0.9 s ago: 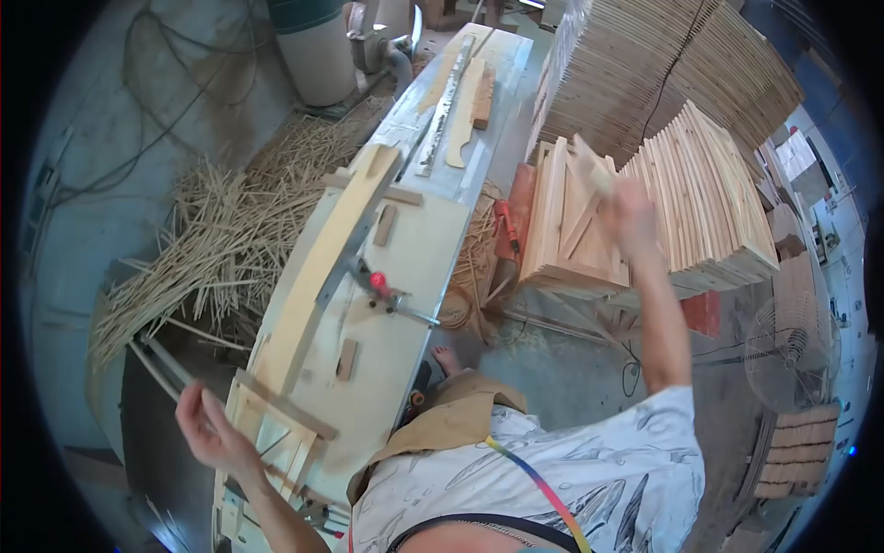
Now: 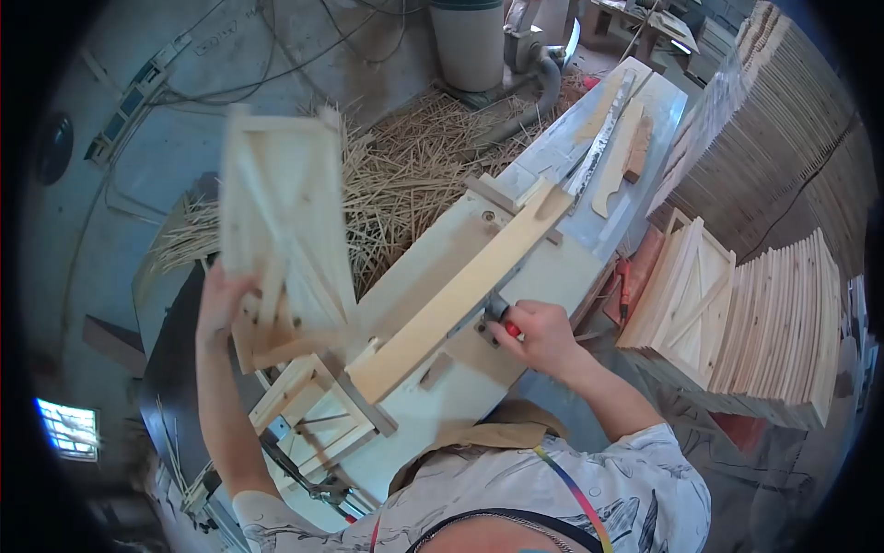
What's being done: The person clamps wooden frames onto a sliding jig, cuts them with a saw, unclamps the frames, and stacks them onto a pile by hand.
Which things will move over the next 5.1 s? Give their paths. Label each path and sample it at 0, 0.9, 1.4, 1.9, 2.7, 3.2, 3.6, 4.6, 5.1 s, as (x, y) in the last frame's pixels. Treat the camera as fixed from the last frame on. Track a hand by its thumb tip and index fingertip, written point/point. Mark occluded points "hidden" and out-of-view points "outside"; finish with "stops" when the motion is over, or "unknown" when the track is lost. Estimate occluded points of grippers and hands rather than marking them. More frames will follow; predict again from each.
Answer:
cross-braced wooden frame: (287, 235) (443, 273) (443, 277) (415, 325) (330, 422) (276, 457) (260, 484) (258, 489) (260, 475)
cross-braced wooden frame: (311, 422) (311, 422) (311, 422) (283, 458) (238, 514) (209, 525) (228, 530) stops
sliding saw table with plywood jig: (421, 366) (421, 366) (411, 375) (394, 426) (343, 483) (285, 497) (273, 508) (268, 515) (276, 481)
red-handled toggle clamp with wooden bar: (497, 315) (483, 311) (488, 324) (483, 345) (385, 469) (302, 496) (275, 523) (270, 531) (285, 518)
red-handled toggle clamp with wooden bar: (325, 491) (325, 491) (325, 491) (305, 521) outside outside outside stops
left hand: (261, 278)/(260, 257) (410, 255)/(406, 265) (343, 424)/(353, 434) (344, 522)/(352, 526) outside (345, 538)/(349, 534) (316, 511)/(335, 517) (324, 517)/(321, 521) (337, 506)/(324, 510)
right hand: (506, 329)/(523, 325) (536, 370)/(549, 368) (573, 236)/(581, 239) (531, 266)/(555, 270) (448, 370)/(505, 365) (346, 478)/(358, 465) (538, 288)/(552, 275) (536, 293)/(549, 306) (560, 276)/(567, 286)

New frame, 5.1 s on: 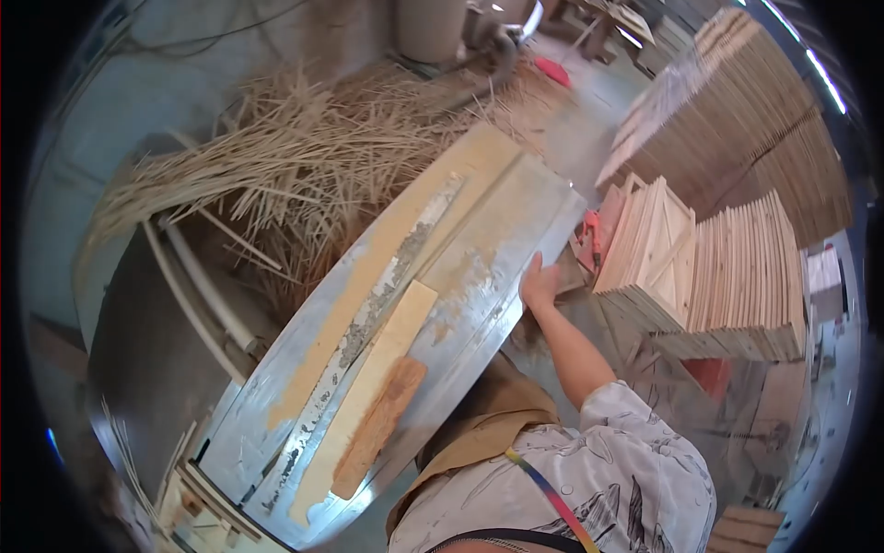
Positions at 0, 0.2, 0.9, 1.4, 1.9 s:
cross-braced wooden frame: (200, 518) (217, 514) (234, 468) (202, 515) (201, 512)
sliding saw table with plywood jig: (221, 525) (243, 515) outside outside outside
red-handled toggle clamp with wooden bar: outside outside (278, 527) (276, 519) (276, 536)
left hand: (298, 546)/(284, 552) (311, 525)/(291, 529) outside outside outside
right hand: (543, 251)/(547, 264) (568, 217)/(576, 228) (343, 463)/(330, 448) outside/(292, 552) outside

